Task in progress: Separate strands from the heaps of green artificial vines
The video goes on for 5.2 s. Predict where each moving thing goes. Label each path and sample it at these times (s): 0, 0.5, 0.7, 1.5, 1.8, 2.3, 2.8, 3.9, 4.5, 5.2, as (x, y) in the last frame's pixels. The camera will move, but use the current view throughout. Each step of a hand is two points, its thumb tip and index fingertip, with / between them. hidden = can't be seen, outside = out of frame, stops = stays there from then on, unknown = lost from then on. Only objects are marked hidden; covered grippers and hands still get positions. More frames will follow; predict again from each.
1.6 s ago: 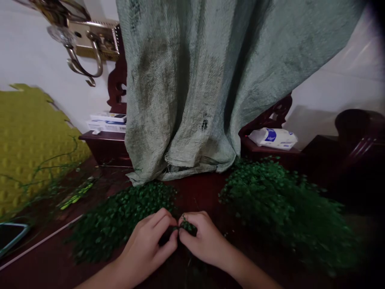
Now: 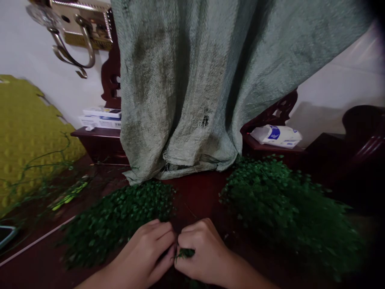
green artificial vine sprig: (185, 254) (183, 246) (183, 248) (179, 253) (181, 252) (197, 244) (206, 237) (189, 250) (187, 243) (189, 244)
left hand: (171, 244)/(171, 257) (170, 248)/(175, 252) (169, 246)/(172, 255) (167, 244)/(161, 261) (163, 232)/(156, 252) (130, 193)/(124, 211) (140, 187)/(139, 185) (165, 227)/(166, 234) (181, 252)/(175, 250) (178, 243)/(178, 249)
right hand: (180, 252)/(186, 262) (181, 251)/(188, 255) (180, 250)/(188, 254) (177, 256)/(183, 257) (182, 252)/(187, 254) (193, 247)/(201, 252) (192, 219)/(201, 232) (175, 235)/(180, 240) (178, 226)/(178, 238) (179, 221)/(181, 231)

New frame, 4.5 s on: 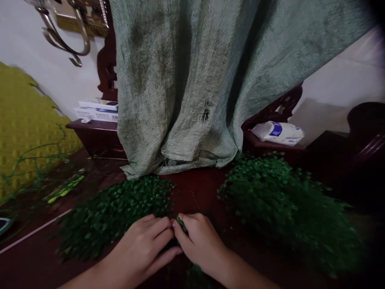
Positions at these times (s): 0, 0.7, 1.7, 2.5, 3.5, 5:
green artificial vine sprig: (184, 238) (186, 239) (183, 246) (180, 234) (174, 237) (171, 244)
left hand: (178, 246)/(172, 244) (175, 237)/(175, 243) (171, 235)/(174, 239) (162, 231)/(165, 236) (166, 225)/(166, 236) (172, 218)/(169, 236)
right hand: (175, 221)/(175, 233) (177, 216)/(179, 226) (177, 214)/(177, 217) (186, 207)/(185, 204) (180, 223)/(180, 224) (180, 249)/(182, 248)

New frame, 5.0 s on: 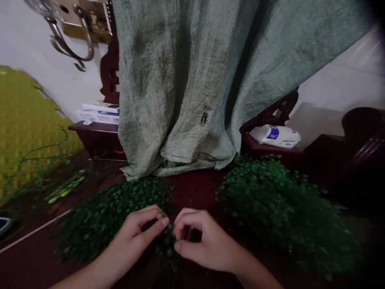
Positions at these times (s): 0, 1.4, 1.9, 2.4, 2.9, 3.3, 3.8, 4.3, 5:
green artificial vine sprig: (168, 244) (165, 254) (163, 259) (164, 267) (165, 260) (168, 263) (166, 268) (163, 270) (168, 270)
left hand: (169, 218)/(166, 237) (167, 219)/(164, 205) (167, 220)/(166, 205) (170, 256)/(179, 223) (173, 268)/(185, 232) (170, 270)/(178, 227) (163, 259)/(175, 219) (160, 266)/(171, 226) (164, 255)/(179, 218)
right hand: (178, 250)/(179, 248) (174, 261)/(176, 259) (171, 272)/(170, 266) unknown

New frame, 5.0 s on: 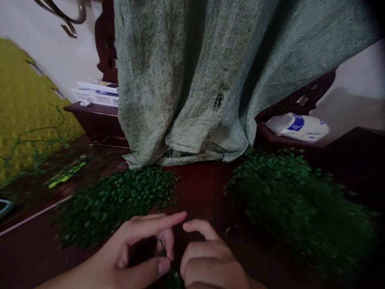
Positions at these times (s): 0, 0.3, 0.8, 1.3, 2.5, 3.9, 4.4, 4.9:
green artificial vine sprig: (173, 277) (172, 272) (165, 255) (164, 253) (156, 230) (151, 251) (149, 254) (145, 237)
left hand: (168, 256)/(186, 217) (171, 248)/(182, 211) (172, 225)/(174, 206) (171, 220)/(171, 206) (155, 187)/(146, 172) (169, 213)/(168, 206) (166, 209)/(166, 203) (153, 200)/(151, 195)
right hand: (189, 282)/outside (185, 277)/outside (177, 258)/(182, 279) (173, 266)/(178, 279) outside (191, 207)/(186, 209) (194, 218)/(184, 208) (186, 243)/(180, 244)

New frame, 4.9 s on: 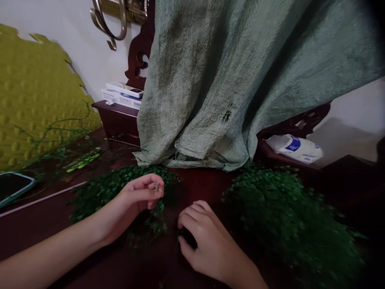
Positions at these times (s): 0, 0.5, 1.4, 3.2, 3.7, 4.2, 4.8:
green artificial vine sprig: (155, 222) (153, 237) (157, 265) (142, 287) (144, 287) (147, 288) (156, 270)
left hand: (164, 192)/(162, 188) (161, 196)/(165, 201) (182, 234)/(181, 233) (177, 218)/(173, 222) (178, 220)/(172, 224) (179, 223)/(173, 225) (177, 212)/(172, 217)
right hand: (185, 237)/(181, 237) (190, 231)/(185, 239) (184, 236)/(179, 237) outside unknown

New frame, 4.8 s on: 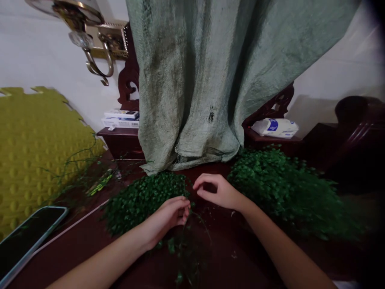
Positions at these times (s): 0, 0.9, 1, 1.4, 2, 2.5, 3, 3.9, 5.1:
green artificial vine sprig: (186, 249) (186, 242) (186, 243) (183, 246) (178, 247) (180, 245) (187, 247) (189, 245) (188, 240)
left hand: (191, 203)/(188, 208) (189, 201)/(188, 206) (190, 201)/(189, 207) (190, 214)/(190, 222) (188, 218)/(185, 228) (187, 209)/(185, 216) (190, 208)/(189, 215) (190, 204)/(190, 208) (189, 203)/(188, 199)
right hand: (198, 194)/(193, 192) (191, 208)/(192, 208) (191, 209)/(193, 208) (195, 219)/(200, 216) (197, 224)/(198, 217) (202, 206)/(202, 202) (200, 182)/(202, 182) (197, 188)/(197, 188) (190, 196)/(188, 198)

